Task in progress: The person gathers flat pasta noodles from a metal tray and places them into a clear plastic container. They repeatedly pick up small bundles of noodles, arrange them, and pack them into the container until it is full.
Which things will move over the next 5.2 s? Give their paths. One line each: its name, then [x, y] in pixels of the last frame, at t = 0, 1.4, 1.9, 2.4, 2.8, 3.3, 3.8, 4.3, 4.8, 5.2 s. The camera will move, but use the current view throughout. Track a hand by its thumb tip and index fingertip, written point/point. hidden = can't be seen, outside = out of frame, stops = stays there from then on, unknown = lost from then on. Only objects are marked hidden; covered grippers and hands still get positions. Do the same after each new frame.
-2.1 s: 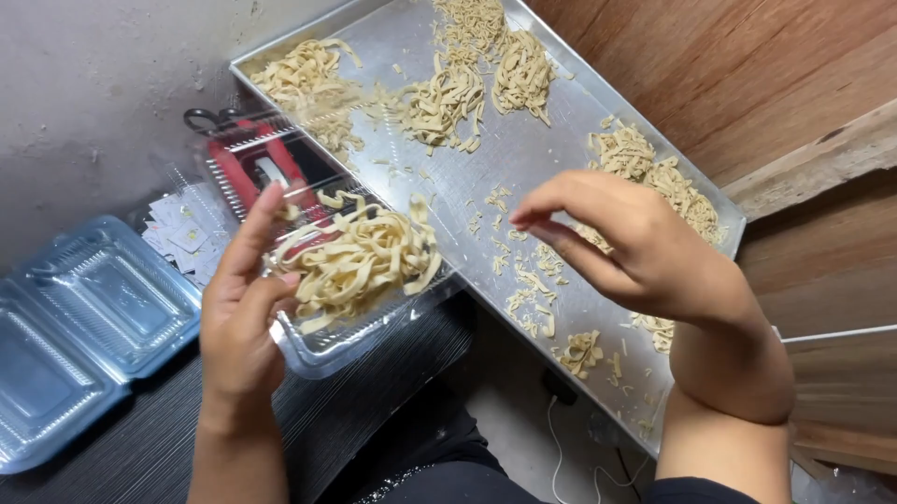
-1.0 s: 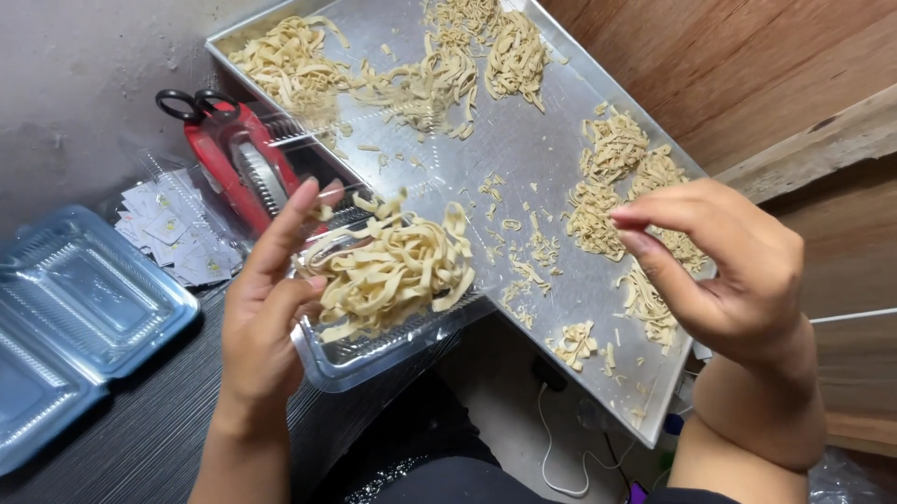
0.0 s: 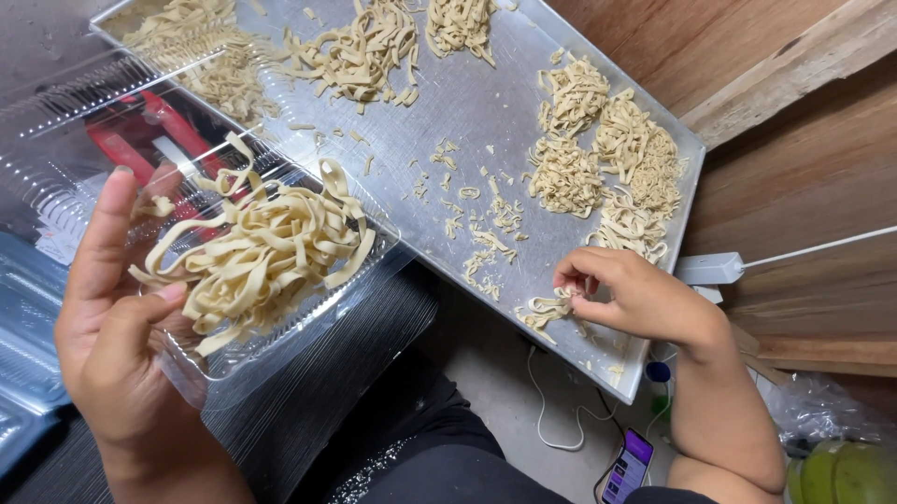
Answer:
clear plastic clamshell container: [231, 231] [141, 288] [128, 348] [64, 365] stops
small clump of flat noodles: [548, 309] [71, 317] outside hidden hidden hidden hidden hidden hidden hidden
bundle of long flat noodles: [266, 255] [171, 299] [138, 357] [77, 381] [77, 381] [109, 369] [60, 367] [51, 366] [7, 232] outside
left hand: [173, 295]/[126, 180] [129, 327]/[67, 218] [145, 374]/[112, 315] [89, 391]/[56, 375] [134, 392]/[110, 384] [140, 378]/[129, 383] [105, 379]/[93, 394] [68, 368]/[76, 367] [157, 362]/[134, 371] [81, 369]/[71, 370]
right hand: [571, 299]/[564, 293] [326, 214]/[353, 215] [130, 326]/[114, 328] [125, 297]/[118, 293] [155, 363]/[153, 345] [151, 282]/[161, 281] [118, 326]/[122, 324] [124, 317]/[141, 303] [133, 202]/[128, 236] [125, 240]/[86, 254]

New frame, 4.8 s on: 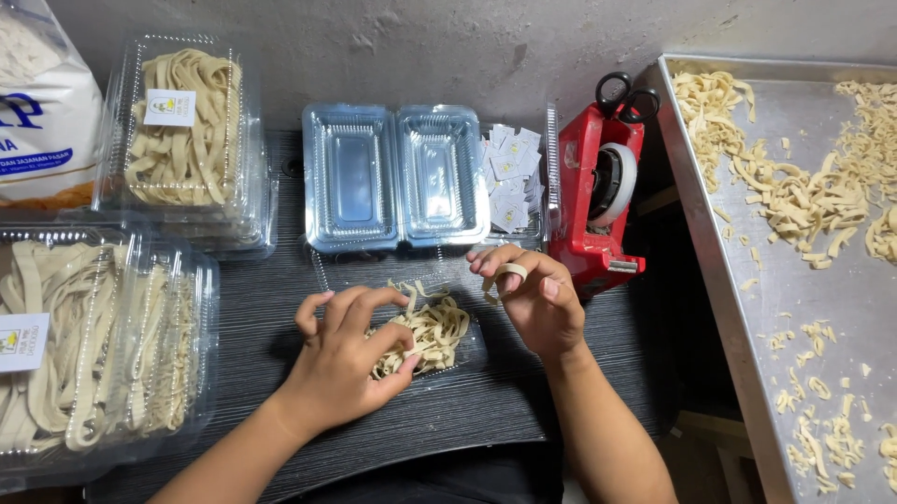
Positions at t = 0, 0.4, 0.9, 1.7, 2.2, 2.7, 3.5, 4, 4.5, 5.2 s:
bundle of long flat noodles: [505, 277] [490, 283] [423, 303] [482, 286] [415, 325] [427, 301] [479, 275] [436, 296] [414, 334] [460, 298]
left hand: [414, 357]/[401, 350] [395, 334]/[390, 329] [415, 316]/[407, 302] [392, 347]/[394, 340] [390, 329]/[387, 322] [380, 307]/[384, 296] [367, 341]/[366, 319] [380, 342]/[366, 333] [408, 314]/[391, 319] [392, 303]/[395, 288]
right hand: [542, 285]/[508, 292] [519, 306]/[480, 285] [443, 346]/[421, 303] [488, 277]/[487, 307] [413, 338]/[405, 327] [425, 319]/[425, 316] [491, 267]/[479, 288] [450, 302]/[438, 306] [400, 344]/[407, 336] [489, 301]/[462, 306]

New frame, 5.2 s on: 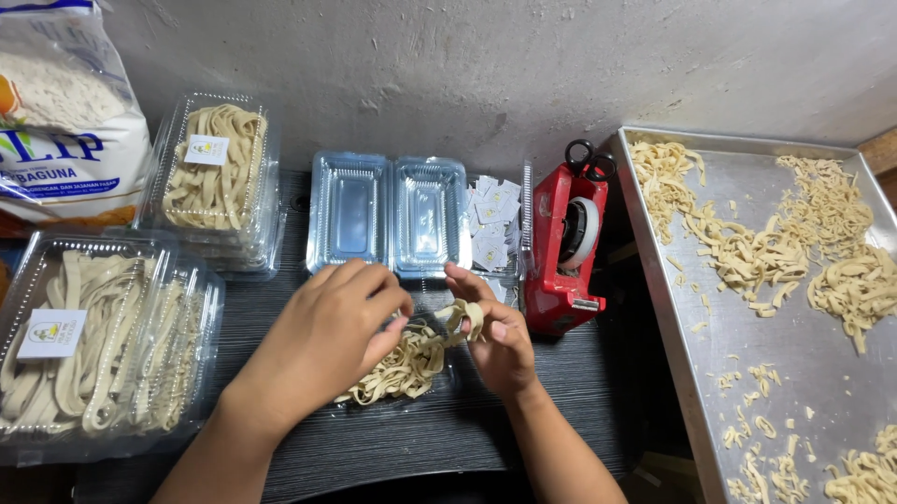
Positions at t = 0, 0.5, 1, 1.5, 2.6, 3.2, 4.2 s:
bundle of long flat noodles: [465, 321] [491, 304] [466, 319] [429, 334] [468, 307] [407, 330] [471, 297]
left hand: [400, 327]/[403, 313] [404, 349]/[396, 341] [416, 359]/[401, 343] [401, 337]/[400, 336] [388, 329]/[379, 322] [388, 321]/[389, 326] [413, 326]/[400, 302]
right hand: [489, 329]/[464, 333] [541, 326]/[486, 295] [511, 336]/[457, 321] [454, 348]/[421, 334] [500, 337]/[457, 305] [393, 358]/[395, 337] [482, 308]/[464, 285]

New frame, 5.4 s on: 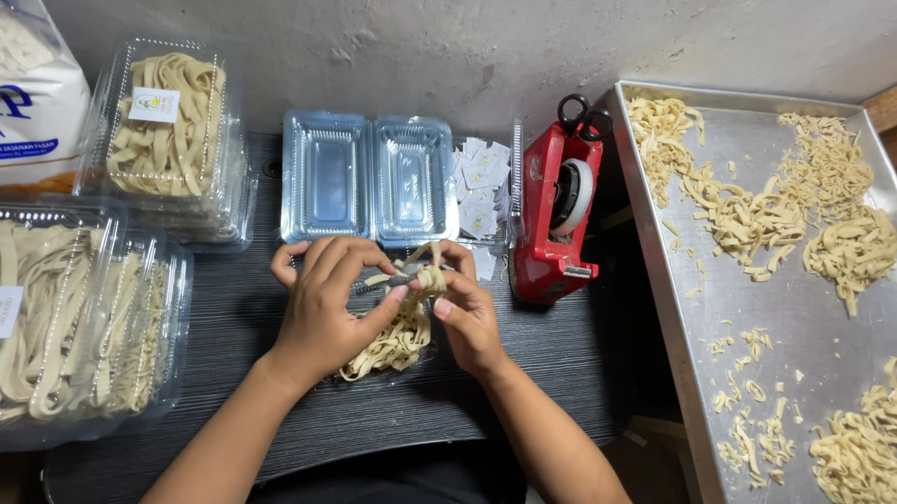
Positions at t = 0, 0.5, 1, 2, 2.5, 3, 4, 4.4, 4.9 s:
bundle of long flat noodles: [426, 279] [475, 278] [451, 291] [411, 301] [432, 297] [441, 281] [419, 297] [425, 291] [431, 292]
left hand: [401, 290]/[390, 277] [369, 343]/[364, 324] [388, 321]/[380, 318] [399, 313]/[392, 305] [406, 318]/[402, 297] [384, 293]/[386, 294] [400, 307]/[378, 312] [399, 304]/[361, 309] [412, 312]/[365, 324]
right hand: [436, 307]/[416, 287] [495, 277]/[472, 284] [464, 295]/[444, 301] [396, 329]/[397, 309] [428, 295]/[423, 298] [448, 281]/[440, 281] [427, 301]/[419, 296] [432, 296]/[425, 294] [454, 299]/[422, 291]

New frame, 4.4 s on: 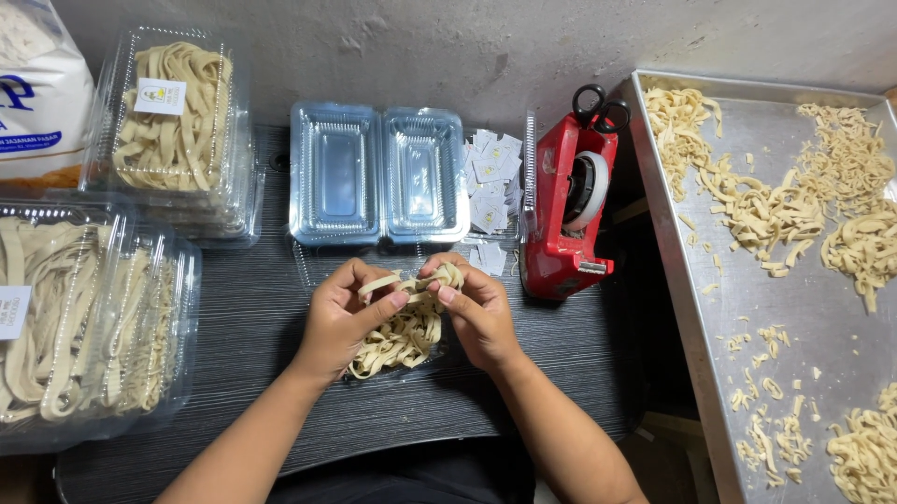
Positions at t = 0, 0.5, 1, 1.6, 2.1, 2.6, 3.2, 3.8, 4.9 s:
bundle of long flat noodles: [432, 284] [437, 285] [434, 288] [419, 287] [419, 288] [409, 291] [420, 290] [414, 294] [420, 287]
left hand: [405, 297]/[366, 303] [418, 306]/[371, 318] [403, 302]/[384, 332] [395, 292]/[351, 318] [398, 291]/[355, 314] [382, 276]/[341, 297] [400, 292]/[365, 300] [408, 305]/[385, 277] [395, 296]/[403, 276]
right hand: [439, 290]/[431, 287] [461, 293]/[429, 285] [441, 297]/[419, 282] [433, 294]/[413, 276] [413, 309]/[410, 285] [399, 309]/[410, 293] [419, 293]/[429, 294] [436, 314]/[406, 293] [443, 291]/[418, 297]

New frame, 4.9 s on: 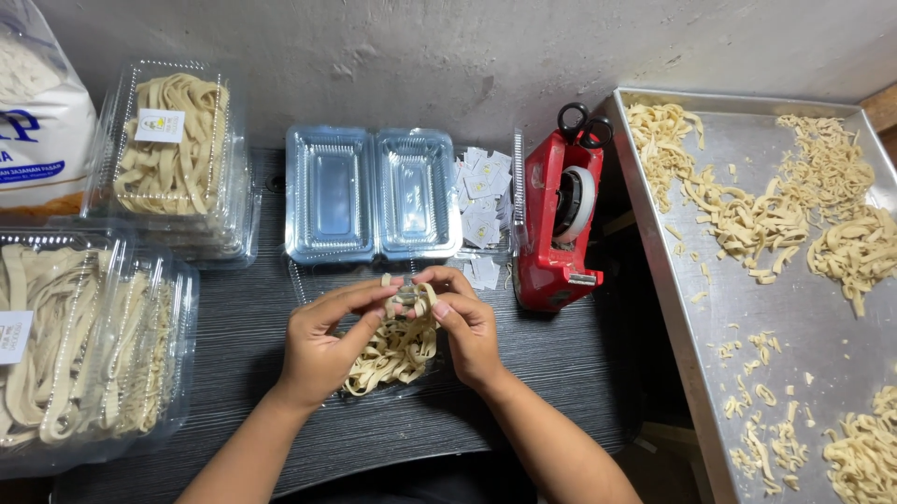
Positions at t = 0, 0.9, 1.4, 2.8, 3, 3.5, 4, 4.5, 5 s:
bundle of long flat noodles: [413, 300] [462, 290] [455, 295] [431, 296] [431, 294] [432, 293] [437, 293] [436, 296] [428, 295]
left hand: [389, 310]/[396, 289] [402, 342]/[386, 338] [411, 330]/[406, 325] [421, 334]/[411, 326] [421, 345]/[418, 342] [426, 333]/[414, 323] [419, 338]/[443, 336] [425, 321]/[435, 326] [430, 327]/[431, 338]
right hand: [436, 304]/[412, 310] [488, 283]/[458, 290] [485, 290]/[453, 298] [443, 299]/[415, 298] [445, 292]/[418, 294] [425, 300]/[421, 300] [443, 289]/[434, 294] [443, 296]/[431, 307] [425, 306]/[417, 304]

